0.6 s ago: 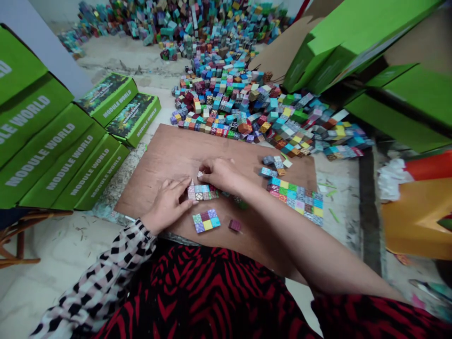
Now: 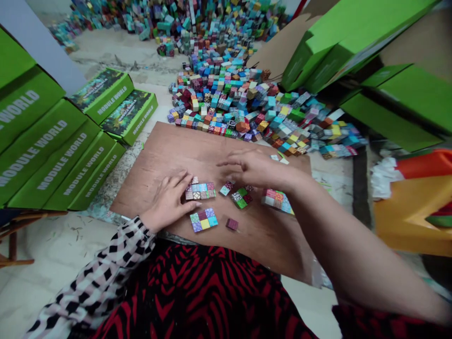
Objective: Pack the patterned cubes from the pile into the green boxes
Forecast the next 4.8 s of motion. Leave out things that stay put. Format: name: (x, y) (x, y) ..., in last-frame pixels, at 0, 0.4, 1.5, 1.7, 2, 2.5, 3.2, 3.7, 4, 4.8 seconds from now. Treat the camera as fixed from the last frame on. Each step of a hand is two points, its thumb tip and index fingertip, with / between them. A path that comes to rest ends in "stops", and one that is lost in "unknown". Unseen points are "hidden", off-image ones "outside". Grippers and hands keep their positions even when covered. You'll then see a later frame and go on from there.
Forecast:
square slab of patterned cubes: (201, 191) (198, 189) (205, 187) (205, 188) (205, 188) (196, 183) (194, 184) (191, 193) stops
six-cube block with a yellow cube: (203, 220) (203, 220) (203, 220) (203, 220) (203, 220) (203, 222) (190, 205) stops
white-topped cube: (225, 189) (219, 178) hidden hidden hidden (222, 171) stops
left hand: (198, 202)/(193, 176) (195, 197)/(195, 177) (206, 196)/(205, 174) (206, 196)/(204, 174) (209, 195)/(204, 174) (193, 185)/(188, 167) (184, 185)/(189, 173) (195, 217)/(187, 171) (193, 211)/(188, 174) (197, 210)/(191, 175)
right hand: (228, 176)/(215, 168) (224, 179)/(219, 177) (215, 177)/(208, 176) (216, 177)/(210, 175) (216, 177)/(213, 176) (208, 225)/(209, 210) (193, 210)/(195, 200) (201, 211)/(195, 174) (198, 207)/(192, 176) (203, 189)/(193, 176)

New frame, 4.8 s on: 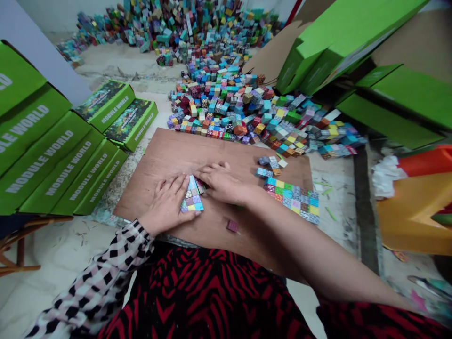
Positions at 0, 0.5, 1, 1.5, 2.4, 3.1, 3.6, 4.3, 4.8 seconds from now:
small cluster of green and maroon cubes: (239, 204) (239, 204) (239, 204) (241, 199) (210, 204) (211, 197) (225, 192) stops
left hand: (197, 212)/(191, 178) (198, 215)/(188, 176) (195, 217)/(183, 176) (209, 213)/(195, 175) (200, 196)/(198, 177) (210, 203)/(199, 177) (208, 202)/(198, 176) (178, 193)/(174, 178) (178, 193)/(171, 178)
right hand: (203, 192)/(193, 180) (202, 210)/(187, 194) (204, 190)/(193, 177) (254, 196)/(241, 180) (218, 208)/(215, 199) (215, 204)/(212, 193) (229, 196)/(225, 180) (207, 229)/(193, 213) (189, 234)/(199, 235)

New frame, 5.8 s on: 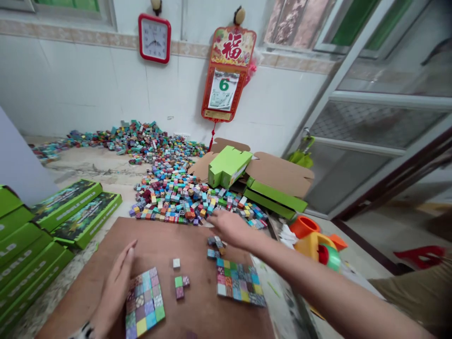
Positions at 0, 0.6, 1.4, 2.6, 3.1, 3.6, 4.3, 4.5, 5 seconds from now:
bunch of nested green boxes: (228, 166) (227, 166) (224, 158) (169, 160) (168, 160) (166, 159) (166, 160) (168, 160) (161, 161)
left hand: (132, 249)/(135, 240) (158, 221)/(160, 220) stops
right hand: (213, 226)/(212, 226) (218, 179)/(204, 165) (208, 174)/(206, 169) (170, 169)/(160, 163) (166, 177)/(157, 160) (165, 175)/(160, 156) (178, 174)/(176, 155) (181, 175)/(182, 157) (217, 166)/(220, 159)

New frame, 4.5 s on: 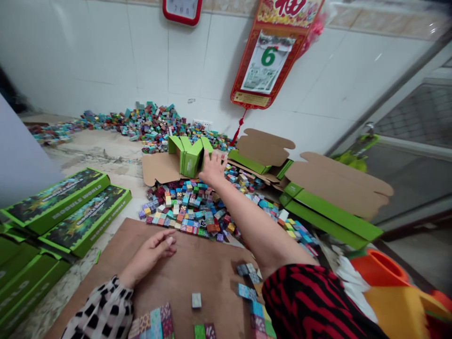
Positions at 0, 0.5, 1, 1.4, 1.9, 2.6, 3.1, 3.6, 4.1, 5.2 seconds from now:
bunch of nested green boxes: (190, 154) (168, 154) stops
open green box with brown lid: (257, 155) (257, 155) (240, 143) (217, 150) (206, 146) stops
open green box with brown lid: (279, 173) (279, 173) (279, 173) (279, 173) (258, 161) (249, 155) (240, 152) stops
right hand: (202, 173)/(206, 150) (248, 164)/(252, 155) (241, 158)/(238, 155) (222, 159)/(218, 152) (243, 171)/(248, 169) (236, 154)/(233, 154) (228, 164)/(227, 164) (259, 178)/(261, 178) (235, 167)/(233, 168) (238, 165)/(235, 164)

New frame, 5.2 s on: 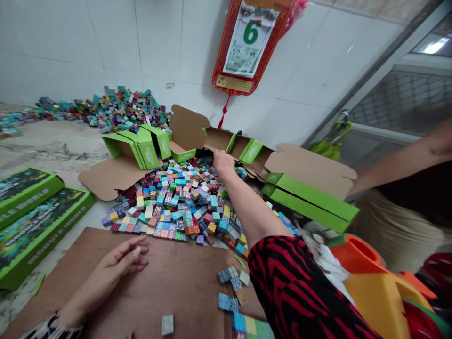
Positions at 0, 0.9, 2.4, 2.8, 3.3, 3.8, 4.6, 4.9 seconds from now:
square slab of patterned cubes: hidden outside outside outside outside (130, 324) outside outside
left hand: (141, 246)/(146, 237) (140, 247)/(145, 237) (139, 249)/(144, 238) (139, 250)/(143, 236) outside/(110, 326) outside outside outside
right hand: (219, 156)/(216, 155) (223, 151)/(219, 149) (214, 170)/(209, 161) (231, 204)/(222, 198) outside outside/(231, 335) outside outside

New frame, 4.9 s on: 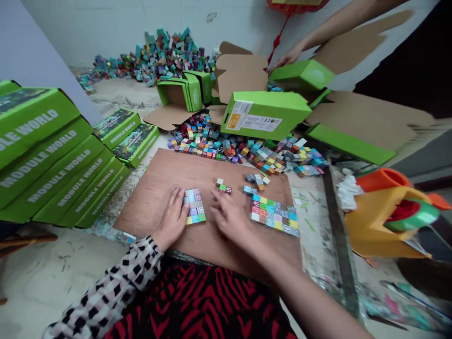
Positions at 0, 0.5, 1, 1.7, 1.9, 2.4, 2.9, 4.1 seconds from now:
square slab of patterned cubes: (194, 206) (196, 206) (194, 207) (189, 206) (189, 206) (193, 210) (204, 218) (222, 217)
small cluster of green and maroon cubes: (225, 189) (225, 189) (219, 195) (222, 200) (222, 200) (222, 200) (222, 200) hidden
left hand: (186, 204)/(184, 189) (204, 221)/(199, 193) (200, 226)/(198, 192) (174, 200)/(172, 186) (164, 197)/(166, 185) (178, 204)/(178, 191) (178, 203)/(181, 191) (218, 212)/(212, 186)
right hand: (211, 210)/(205, 193) (233, 210)/(231, 207) (217, 204)/(215, 193) (218, 214)/(211, 209) (212, 226)/(203, 208) (206, 238)/(202, 205) (246, 190)/(242, 182) (213, 168)/(206, 163)

